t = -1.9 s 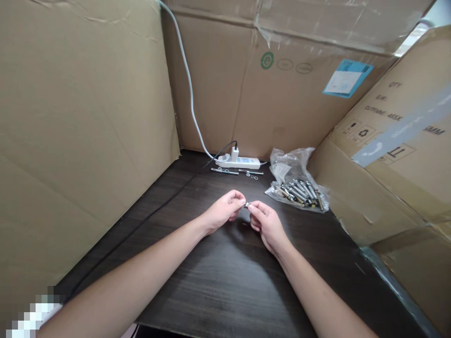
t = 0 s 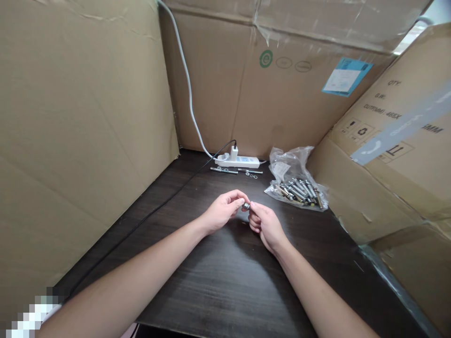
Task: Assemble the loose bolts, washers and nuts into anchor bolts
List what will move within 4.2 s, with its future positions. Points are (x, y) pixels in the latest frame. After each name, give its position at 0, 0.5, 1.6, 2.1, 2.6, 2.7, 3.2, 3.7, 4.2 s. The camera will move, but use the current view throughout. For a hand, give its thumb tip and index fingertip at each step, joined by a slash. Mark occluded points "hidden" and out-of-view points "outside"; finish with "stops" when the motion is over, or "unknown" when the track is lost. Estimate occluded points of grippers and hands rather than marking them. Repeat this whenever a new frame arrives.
anchor bolt with nut and washers: (247, 206) (247, 205) (249, 204) (248, 203) (248, 203) (248, 203) (248, 205) (249, 203) (280, 187)
left hand: (249, 200)/(248, 203) (249, 200)/(247, 203) (249, 205)/(249, 205) (249, 206)/(250, 206) (249, 204)/(247, 210) (249, 204)/(248, 210) (248, 206)/(248, 207) (242, 199)/(239, 200) (243, 203)/(244, 201)
right hand: (250, 202)/(246, 212) (251, 202)/(247, 212) (252, 200)/(249, 213) (252, 201)/(250, 213) (251, 203)/(250, 215) (251, 202)/(251, 216) (251, 201)/(252, 217) (248, 207)/(245, 205) (278, 192)/(276, 187)

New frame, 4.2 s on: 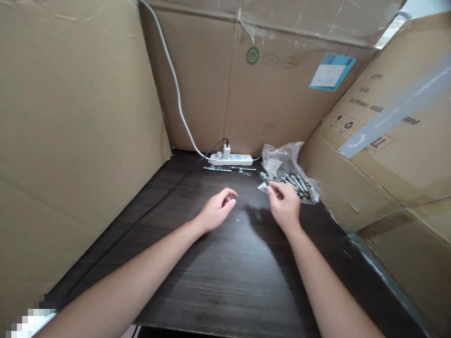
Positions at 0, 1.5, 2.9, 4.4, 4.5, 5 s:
silver threaded bolt: (223, 170) (220, 170) (248, 196) (247, 197) (250, 198) (251, 197)
metal expansion sleeve: (209, 168) (209, 168) (196, 175) (233, 196) stops
left hand: (236, 201)/(237, 199) (231, 207)/(237, 208) (195, 177)/(198, 174) (233, 200)/(236, 196) stops
right hand: (270, 188)/(268, 184) (227, 171)/(225, 171) (254, 200)/(251, 199) (256, 201)/(251, 196) (257, 202)/(253, 195) (258, 203)/(261, 201)

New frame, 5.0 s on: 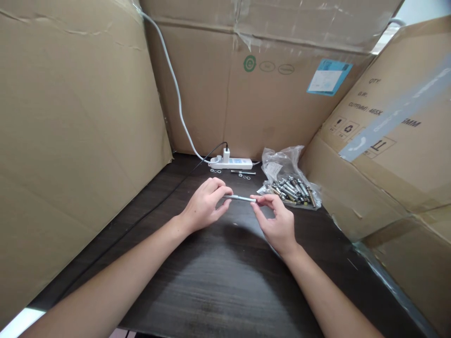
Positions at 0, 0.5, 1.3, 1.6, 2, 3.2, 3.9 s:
silver threaded bolt: (246, 199) (242, 200) (244, 210) (244, 213) (243, 211) (242, 210) (234, 223)
metal expansion sleeve: (229, 196) (230, 199) (239, 207) (241, 210) (242, 212) (240, 212) (232, 226)
left hand: (228, 200)/(232, 196) (231, 202)/(234, 198) (237, 210)/(241, 208) (241, 215)/(243, 215) (227, 200)/(234, 195) (221, 208)/(226, 193) (227, 200)/(228, 200)
right hand: (254, 206)/(258, 204) (252, 208)/(247, 201) (245, 210)/(242, 205) (240, 217)/(237, 202) (240, 219)/(240, 204) (239, 221)/(239, 202) (235, 237)/(229, 218)

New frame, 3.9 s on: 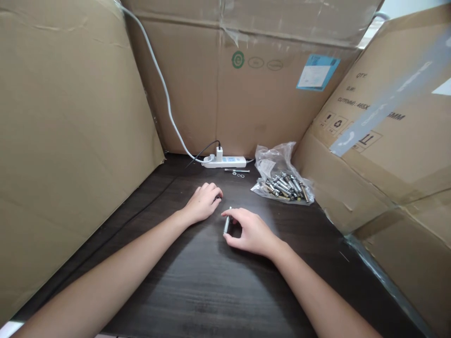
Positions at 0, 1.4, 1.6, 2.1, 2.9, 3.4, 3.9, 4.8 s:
silver threaded bolt: (228, 223) (231, 220) (230, 218) (231, 214) (232, 212) (230, 213) (228, 216) (227, 217)
metal expansion sleeve: (227, 225) (230, 223) (230, 221) (230, 216) (231, 215) (230, 216) (227, 219) (227, 219)
small spring washer: hidden hidden hidden hidden hidden (212, 200) (218, 197) (224, 203)
left hand: (221, 200)/(223, 199) (228, 208)/(230, 209) (227, 207)/(229, 208) (226, 207)/(231, 206) (214, 201)/(214, 201) (216, 203)/(214, 199) (219, 197)/(219, 200) (223, 201)/(231, 203)
right hand: (229, 237)/(223, 218) (234, 230)/(225, 221) (233, 230)/(226, 217) (232, 227)/(231, 204) (233, 227)/(231, 204) (233, 228)/(228, 205) (231, 231)/(224, 208) (230, 231)/(223, 209)

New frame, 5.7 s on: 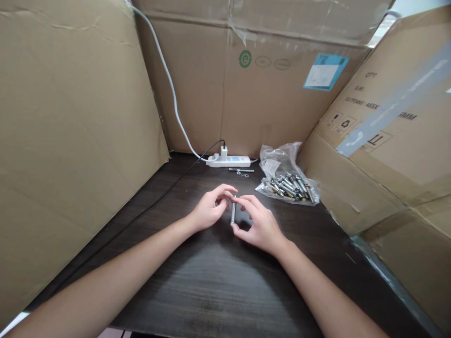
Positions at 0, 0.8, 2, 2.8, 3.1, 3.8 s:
metal expansion sleeve: (233, 214) (236, 212) (230, 221) stops
flat washer: hidden (239, 200) hidden (230, 209) hidden hidden
small spring washer: (235, 198) (239, 198) hidden (230, 207) hidden hidden
left hand: (227, 205)/(236, 194) (230, 204)/(235, 196) (231, 203)/(233, 204) stops
right hand: (237, 224)/(232, 200) (238, 223)/(233, 201) (234, 232)/(225, 210) (234, 233)/(226, 218) (233, 233)/(224, 211) (234, 233)/(226, 212)

